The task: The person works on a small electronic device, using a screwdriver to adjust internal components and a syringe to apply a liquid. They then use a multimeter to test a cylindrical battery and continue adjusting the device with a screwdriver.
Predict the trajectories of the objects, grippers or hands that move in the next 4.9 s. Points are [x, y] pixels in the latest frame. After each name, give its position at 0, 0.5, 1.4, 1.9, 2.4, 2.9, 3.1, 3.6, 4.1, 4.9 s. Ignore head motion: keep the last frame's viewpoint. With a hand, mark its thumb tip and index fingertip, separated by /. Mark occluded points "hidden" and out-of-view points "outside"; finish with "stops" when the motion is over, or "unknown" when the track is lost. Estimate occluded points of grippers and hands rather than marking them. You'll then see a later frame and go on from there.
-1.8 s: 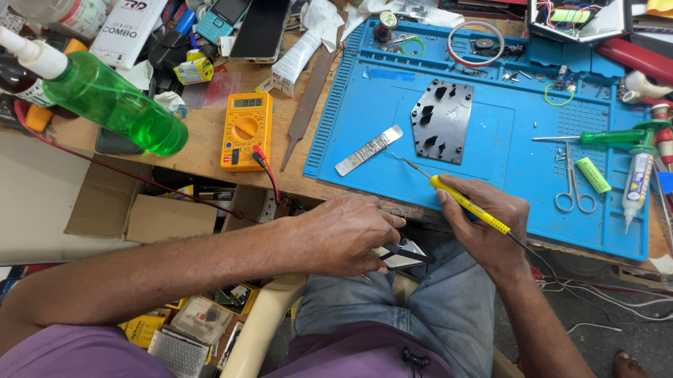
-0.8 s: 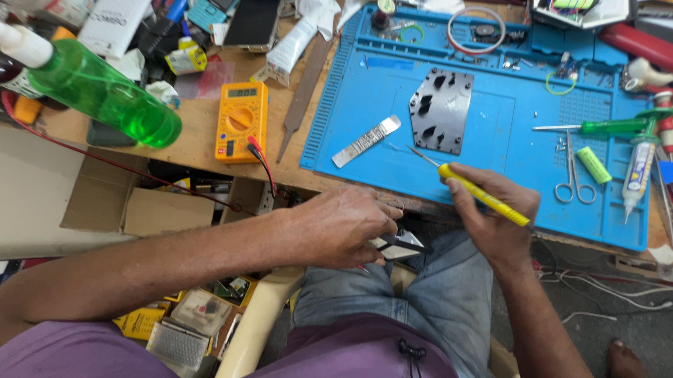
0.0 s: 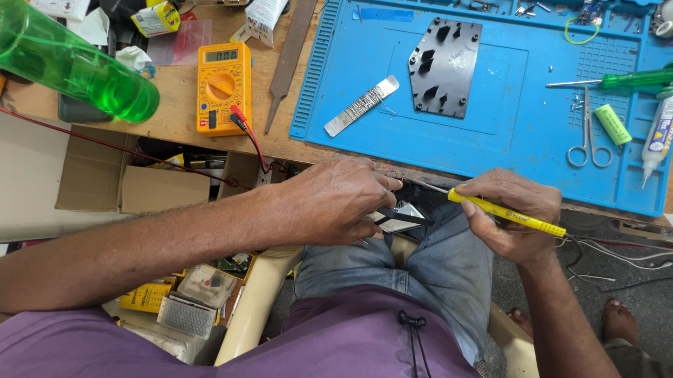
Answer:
yellow soldering iron: [496, 210] [495, 210] [498, 209] [505, 207] [517, 201] [508, 201] [500, 198] [505, 202] stops
right hand: [468, 201]/[463, 187] [468, 201]/[464, 188] [470, 199]/[464, 185] [476, 196]/[471, 184] [487, 192]/[481, 183] [478, 192]/[471, 180] [470, 190]/[463, 180] [474, 193]/[466, 183] stops

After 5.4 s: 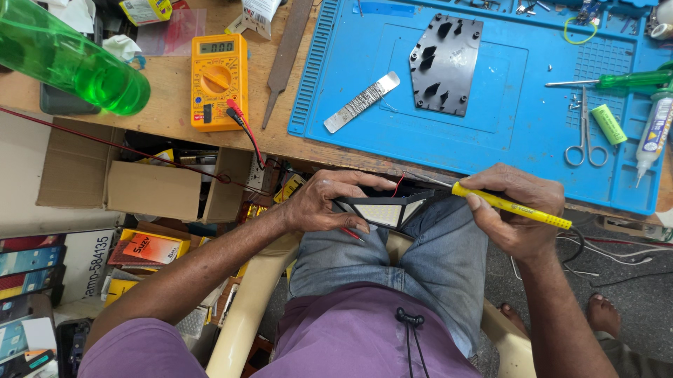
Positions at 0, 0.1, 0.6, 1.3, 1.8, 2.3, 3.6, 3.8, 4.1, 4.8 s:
yellow soldering iron: [502, 203] [502, 203] [517, 203] [487, 256] [499, 281] [448, 272] [439, 190] [441, 178] [440, 182] [461, 248]
black and white LED lamp housing: [385, 209] [385, 209] [384, 214] [406, 243] [405, 247] [387, 229] [368, 226] [367, 217] [369, 216] [397, 232]
left hand: [364, 236]/[373, 213] [364, 236]/[372, 215] [363, 243]/[371, 220] [383, 266]/[381, 257] [367, 294]/[349, 185] [385, 273]/[348, 187] [379, 248]/[347, 202] [388, 238]/[358, 192] [390, 247]/[363, 196] [382, 251]/[373, 208]
right hand: [473, 192]/[468, 181] [473, 192]/[468, 182] [489, 190]/[485, 177] [422, 285]/[480, 227] [419, 304]/[502, 260] [403, 271]/[443, 248] [403, 211]/[430, 156] [404, 200]/[431, 145] [403, 204]/[431, 150] [415, 248]/[448, 232]

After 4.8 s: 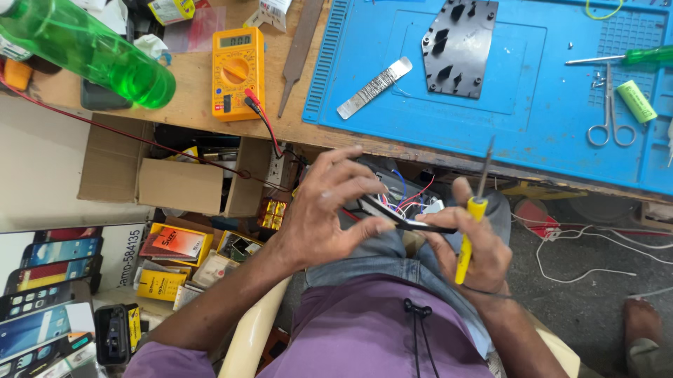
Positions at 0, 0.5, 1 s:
yellow soldering iron: [471, 229] [461, 219] [460, 211]
left hand: [389, 231]/[380, 189] [404, 232]/[408, 201] [413, 215]/[409, 188]
right hand: [425, 232]/[456, 211] [416, 224]/[447, 202] [420, 215]/[450, 192]

